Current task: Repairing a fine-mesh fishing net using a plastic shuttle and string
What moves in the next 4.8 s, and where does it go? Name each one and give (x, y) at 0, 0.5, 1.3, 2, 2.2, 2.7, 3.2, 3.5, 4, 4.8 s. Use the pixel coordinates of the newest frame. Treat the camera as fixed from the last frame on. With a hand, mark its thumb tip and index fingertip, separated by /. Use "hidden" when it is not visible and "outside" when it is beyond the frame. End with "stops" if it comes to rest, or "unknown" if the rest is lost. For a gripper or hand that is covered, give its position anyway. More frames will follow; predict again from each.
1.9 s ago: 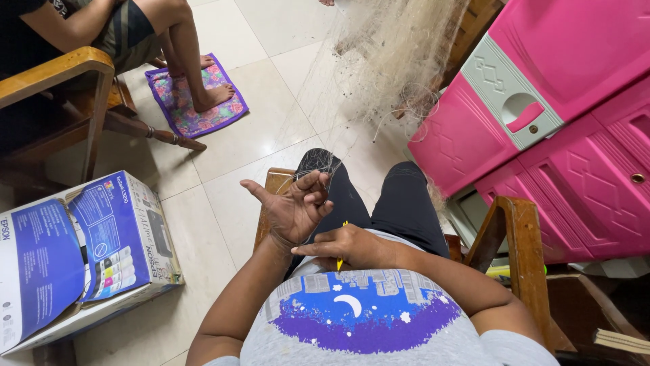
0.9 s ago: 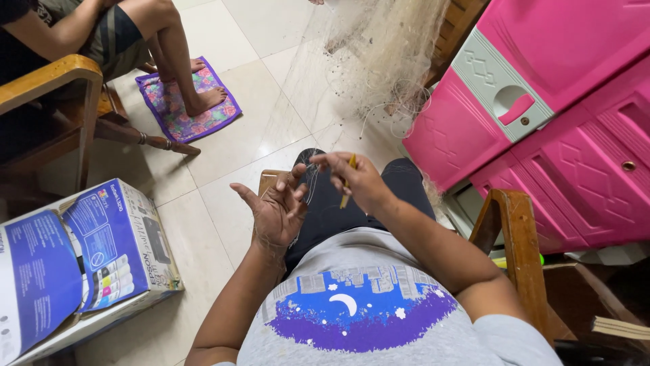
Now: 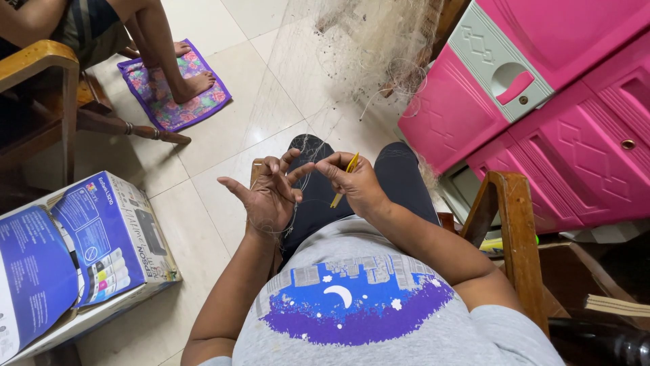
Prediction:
yellow plastic netting shuttle: (344, 181) (343, 185) (340, 187) (353, 192) (344, 176) (339, 173) (343, 180) (341, 175) (373, 242) (364, 151)
fine-mesh fishing net: (364, 56) (360, 57) (355, 71) (338, 62) (349, 51) (353, 54) (355, 55) (355, 46) stops
left hand: (219, 180)/(274, 172) (212, 185)/(271, 175) (213, 177)/(263, 167) (211, 181)/(269, 172) (215, 181)/(275, 175) (212, 179)/(269, 170) (211, 178)/(267, 172) (211, 180)/(272, 172) (217, 186)/(283, 170) (226, 186)/(292, 174)
right hand: (317, 164)/(318, 166) (314, 171)/(316, 173) (313, 173)/(316, 175) (329, 183)/(324, 173) (328, 148)/(314, 151) (310, 155)/(312, 159) (314, 163)/(315, 165) (316, 175)/(314, 162) (361, 242)/(329, 239) (343, 152)/(339, 159)

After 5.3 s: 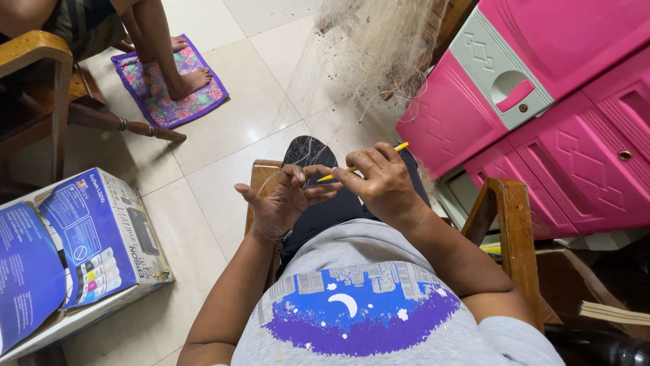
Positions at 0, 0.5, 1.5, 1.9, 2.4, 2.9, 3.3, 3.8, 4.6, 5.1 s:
yellow plastic netting shuttle: (364, 163) (342, 180) (301, 263) (269, 274) (214, 298) (327, 121) (316, 138) (294, 190) (291, 181) (345, 246)
left hand: (231, 190)/(300, 181) (233, 185)/(297, 179) (223, 178)/(276, 173) (243, 174)/(294, 172) (261, 180)/(307, 173) (246, 185)/(296, 170) (243, 180)/(294, 170) (244, 179)/(310, 157) (240, 182)/(293, 162) (239, 186)/(295, 171)
right hand: (344, 166)/(337, 172) (319, 190)/(313, 193) (276, 270)/(268, 270) (254, 274)/(243, 272) (214, 317)/(189, 313) (306, 137)/(318, 145) (304, 169)/(308, 151) (288, 201)/(283, 201) (291, 195)/(282, 198) (336, 270)/(326, 272)

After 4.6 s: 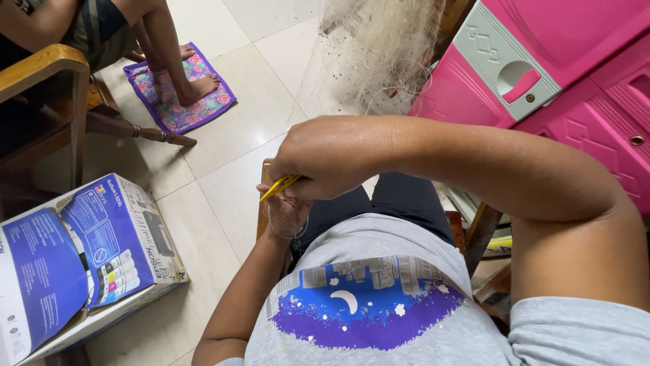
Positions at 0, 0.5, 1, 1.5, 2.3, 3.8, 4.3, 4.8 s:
yellow plastic netting shuttle: (292, 177) (348, 239) (399, 216) (392, 215) (384, 218) (336, 151) (361, 174) (383, 220)
left hand: (246, 181)/(296, 160) (244, 185)/(298, 169) (230, 181)/(281, 175) (230, 179)/(278, 173) (229, 176)/(272, 167) (234, 181)/(280, 172) (233, 185)/(282, 175) (240, 190)/(288, 179)
right hand: (293, 190)/(285, 194) (340, 262)/(329, 265) (382, 236)/(375, 236) (374, 231)/(363, 232) (361, 238)/(357, 240) (304, 169)/(305, 165) (329, 184)/(319, 167) (360, 238)/(349, 237)

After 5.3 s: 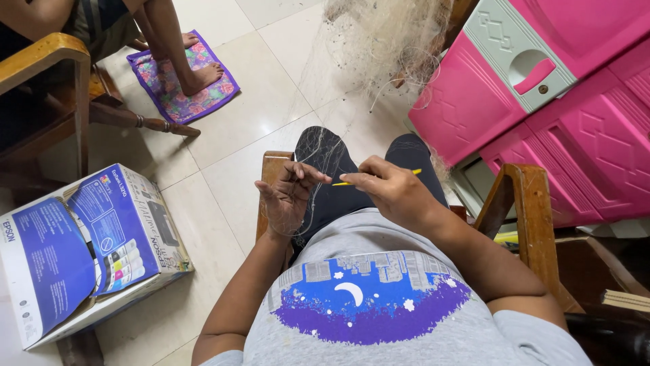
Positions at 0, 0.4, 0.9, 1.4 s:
yellow plastic netting shuttle: (377, 178) (370, 147) (347, 159) (342, 175)
left hand: (253, 186)/(300, 177) (253, 186)/(301, 177) (254, 185)/(303, 178) (261, 198)/(315, 188)
right hand: (359, 182)/(346, 181) (348, 159)/(343, 166) (337, 182)/(339, 179) (330, 195)/(323, 196)

